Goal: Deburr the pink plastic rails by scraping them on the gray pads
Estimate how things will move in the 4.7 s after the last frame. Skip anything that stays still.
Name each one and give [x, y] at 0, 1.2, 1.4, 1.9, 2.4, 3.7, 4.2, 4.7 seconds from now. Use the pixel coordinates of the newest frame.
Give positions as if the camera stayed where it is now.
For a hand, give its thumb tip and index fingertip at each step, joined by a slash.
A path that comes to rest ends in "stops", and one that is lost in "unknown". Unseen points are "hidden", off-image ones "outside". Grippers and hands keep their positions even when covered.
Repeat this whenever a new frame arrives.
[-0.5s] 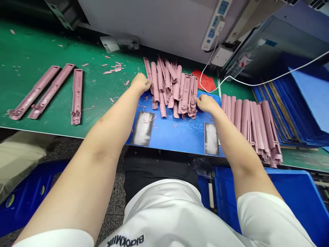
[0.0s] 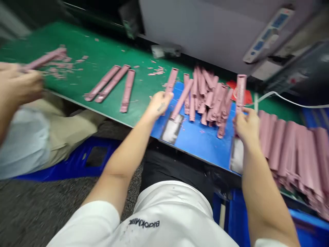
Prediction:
pink plastic rail: [169, 88] [193, 114] [193, 114] [192, 114] [193, 115] [199, 114] [318, 153] [316, 160]
pink plastic rail: [240, 102] [203, 116] [202, 116] [199, 117] [199, 118] [203, 114] [325, 155] [319, 161]
pink plastic rail: [181, 99] [181, 99] [181, 99] [181, 99] [181, 99] [181, 99] [181, 99] [182, 88]
left hand: [172, 98]/[170, 100] [197, 128]/[197, 129] [196, 128]/[198, 129] [195, 128]/[198, 130] [195, 129]/[197, 129] [191, 129]/[194, 120] [187, 93]/[183, 95] [180, 88]/[182, 92]
right hand: [238, 114]/[237, 112] [199, 131]/[195, 128] [198, 131]/[194, 129] [197, 131]/[195, 134] [197, 131]/[193, 132] [198, 131]/[191, 121] [306, 159]/[320, 149] [228, 121]/[229, 125]

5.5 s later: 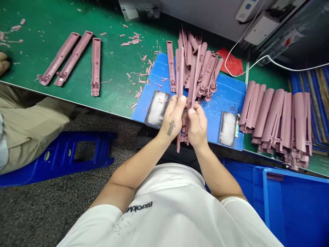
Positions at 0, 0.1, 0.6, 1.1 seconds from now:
pink plastic rail: [180, 95] [182, 94] [189, 92] [199, 95]
pink plastic rail: [191, 96] [191, 96] [200, 94] [205, 95]
left hand: [185, 91]/[187, 100] [186, 92]/[188, 101] [197, 94]/[191, 100] [201, 100]/[203, 95]
right hand: [192, 105]/[186, 110] [190, 107]/[185, 111] [195, 108]/[188, 108] [205, 108]/[196, 100]

